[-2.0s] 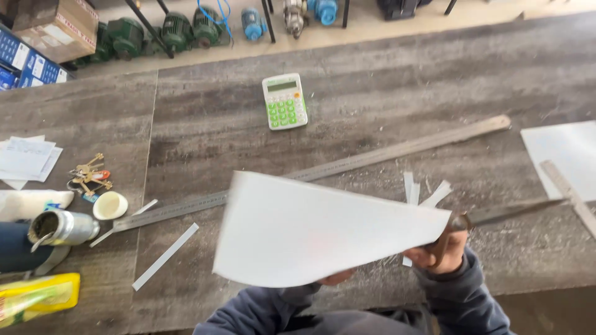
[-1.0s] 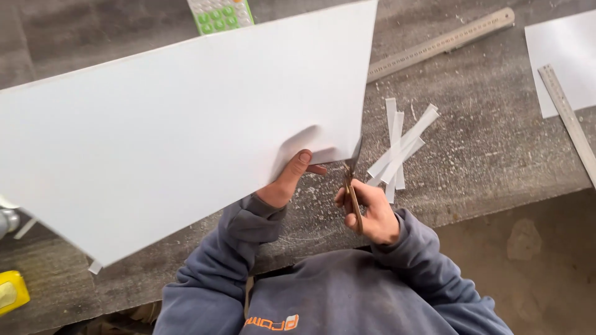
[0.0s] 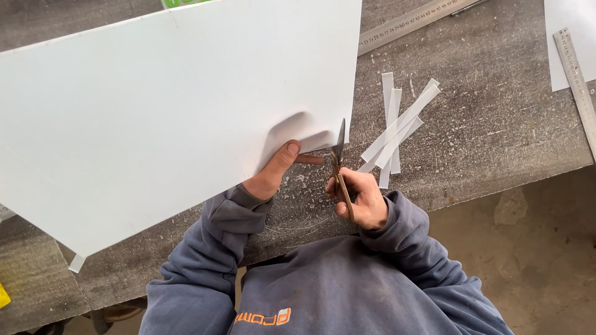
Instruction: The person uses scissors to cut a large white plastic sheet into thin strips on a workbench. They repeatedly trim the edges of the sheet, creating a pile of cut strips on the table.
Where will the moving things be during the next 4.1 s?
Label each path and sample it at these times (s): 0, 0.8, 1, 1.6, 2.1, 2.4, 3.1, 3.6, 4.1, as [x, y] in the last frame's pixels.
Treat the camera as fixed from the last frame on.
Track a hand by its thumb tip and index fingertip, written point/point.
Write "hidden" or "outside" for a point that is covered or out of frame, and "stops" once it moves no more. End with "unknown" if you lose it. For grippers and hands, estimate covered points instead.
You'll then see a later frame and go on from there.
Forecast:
large white plastic sheet: [182, 107] [177, 109] [176, 110] [169, 119] [183, 122] [184, 125] [191, 136] [186, 144] [195, 132]
brass-handled scissors: [337, 160] [338, 165] [337, 166] [338, 168] [340, 167] [340, 169] [343, 163] [340, 164] [338, 173]
left hand: [296, 147]/[304, 119] [290, 143]/[294, 112] [286, 141]/[289, 109] [284, 138]/[285, 104] [296, 146]/[302, 114] [292, 141]/[298, 110] [300, 148]/[309, 125] [296, 145]/[304, 119] [292, 148]/[299, 119]
right hand: [336, 210]/[331, 190] [333, 212]/[338, 199] [333, 214]/[338, 201] [332, 213]/[339, 202] [339, 216]/[340, 201] [336, 217]/[340, 203] [343, 213]/[340, 197] [336, 212]/[340, 199] [342, 221]/[333, 200]

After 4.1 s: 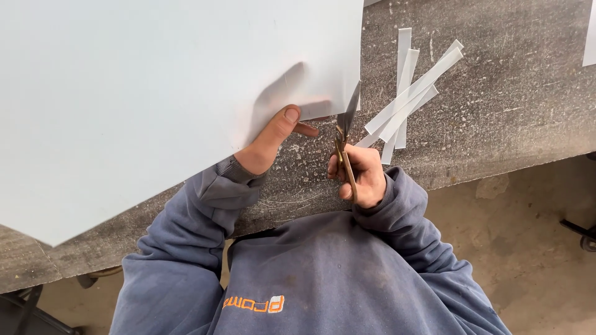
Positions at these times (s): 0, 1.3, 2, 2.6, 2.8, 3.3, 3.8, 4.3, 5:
large white plastic sheet: [172, 79] [237, 80] [228, 67] [228, 74] [225, 75] [231, 89] [251, 114] [264, 119] [268, 120]
brass-handled scissors: [342, 140] [337, 145] [339, 144] [338, 142] [338, 144] [346, 164] [367, 195] [371, 194] [373, 199]
left hand: [293, 108]/[302, 72] [325, 123]/[328, 108] [321, 129]/[322, 109] [317, 129]/[321, 107] [318, 129]/[323, 106] [322, 143]/[323, 113] [308, 206]/[318, 176] [309, 144]/[307, 81] [308, 147]/[307, 85]
right hand: [343, 194]/[332, 169] [332, 195]/[333, 169] [333, 198]/[332, 170] [329, 198]/[335, 176] [329, 197]/[335, 175] [337, 218]/[342, 204] [363, 236]/[368, 232] [366, 233]/[371, 233] [368, 239]/[376, 236]

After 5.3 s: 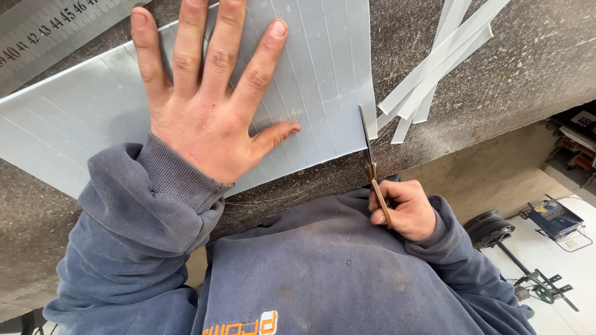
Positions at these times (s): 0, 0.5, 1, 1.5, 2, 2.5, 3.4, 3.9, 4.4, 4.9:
large white plastic sheet: [219, 100] [217, 105] [211, 108] [215, 112] [217, 112] [211, 115] [213, 124] [212, 121] stops
brass-handled scissors: [371, 166] [371, 163] [371, 154] [369, 143] [370, 143] [368, 135] [364, 118] [366, 117] [363, 116] [363, 112]
left hand: [292, 136]/[282, 30] [297, 140]/[290, 37] [299, 142]/[288, 44] [300, 145]/[292, 54] [302, 145]/[291, 60] [299, 149]/[296, 60] [294, 150]/[284, 67] [295, 144]/[285, 61] [293, 140]/[283, 58] [293, 144]/[285, 63]
right hand: [370, 219]/[374, 208] [365, 216]/[371, 205] [364, 207]/[370, 197] [364, 199]/[367, 188] [363, 198]/[370, 190] [357, 190]/[366, 185] [356, 174]/[347, 165] [356, 174]/[358, 174] [357, 172]/[365, 176] [353, 168]/[362, 173]

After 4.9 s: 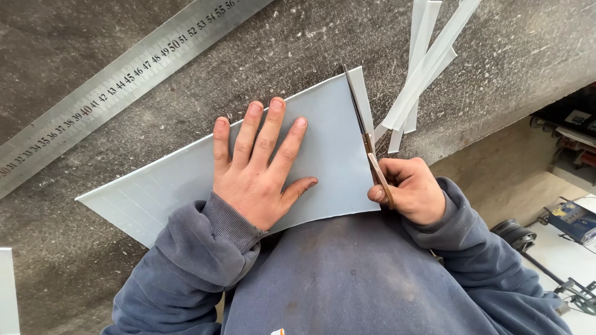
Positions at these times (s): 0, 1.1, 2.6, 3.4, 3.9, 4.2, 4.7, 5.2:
large white plastic sheet: [250, 167] [223, 188] [136, 196] [226, 199] [249, 167] [211, 131] [163, 173] outside
brass-handled scissors: [368, 141] [435, 91] [346, 50] [353, 82] [455, 160] [480, 36] [424, 63] [341, 148]
left hand: [315, 178]/[300, 119] [256, 178]/[253, 119] [267, 154]/[254, 128] [338, 252]/[356, 252] [338, 192]/[336, 153] [313, 173]/[302, 135] [279, 146]/[253, 108] [236, 158]/[232, 89]
right hand: [368, 190]/[377, 193] [409, 137]/[399, 98] [328, 119]/[332, 110] [334, 133]/[324, 123] [400, 188]/[409, 179] [402, 101]/[406, 88] [359, 124]/[364, 108] [347, 222]/[331, 170]

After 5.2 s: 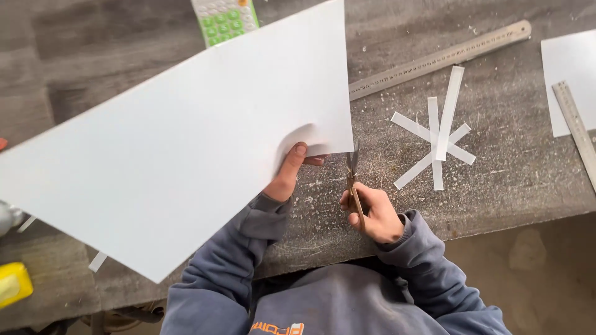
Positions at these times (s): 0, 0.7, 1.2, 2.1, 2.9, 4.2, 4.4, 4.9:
large white plastic sheet: [200, 144] [221, 139] [223, 136] [225, 131] [223, 123] [206, 122] [207, 122] [218, 134]
brass-handled scissors: [351, 178] [347, 185] [346, 186] [347, 191] [346, 195] [346, 188] stops
left hand: [302, 146]/[310, 129] [308, 159]/[319, 143] [309, 163]/[319, 144] [308, 175]/[308, 162] [306, 172]/[306, 157] [296, 152]/[307, 131] [295, 150]/[307, 129] [305, 163]/[318, 143]
right hand: [344, 217]/[345, 202] [345, 224]/[342, 211] [346, 226]/[342, 211] [346, 228]/[343, 213] [344, 232]/[341, 217] [339, 232]/[347, 221] stops

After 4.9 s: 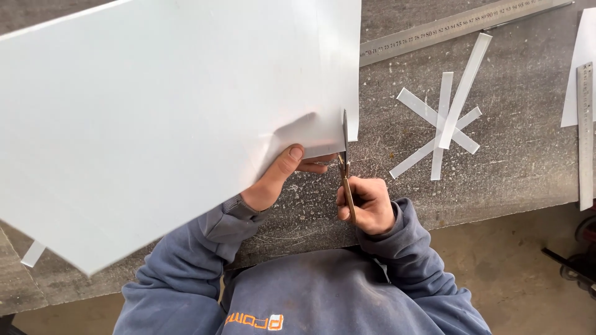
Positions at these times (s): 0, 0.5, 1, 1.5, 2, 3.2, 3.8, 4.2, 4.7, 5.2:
large white plastic sheet: [186, 112] [199, 122] [201, 119] [215, 133] [222, 145] [249, 162] [251, 167] [260, 171] [235, 173] [175, 168]
brass-handled scissors: [344, 166] [347, 166] [351, 168] [353, 166] [360, 165] [363, 161] [365, 162] [368, 163] [365, 157] [338, 185]
left hand: [299, 149]/[312, 118] [308, 155]/[322, 130] [312, 161]/[328, 141] [316, 166]/[335, 152] [323, 176]/[343, 174] [331, 207]/[345, 201] [333, 211]/[346, 204] [334, 216]/[347, 207] [325, 210]/[340, 195] [296, 166]/[311, 144]
right hand: [335, 213]/[341, 203] [341, 209]/[342, 202] [342, 208]/[344, 202] [344, 209]/[347, 202] [349, 207]/[338, 182] [350, 193]/[342, 177] [349, 195]/[343, 180] [352, 192]/[345, 175] [351, 186]/[344, 180] [338, 232]/[334, 209]

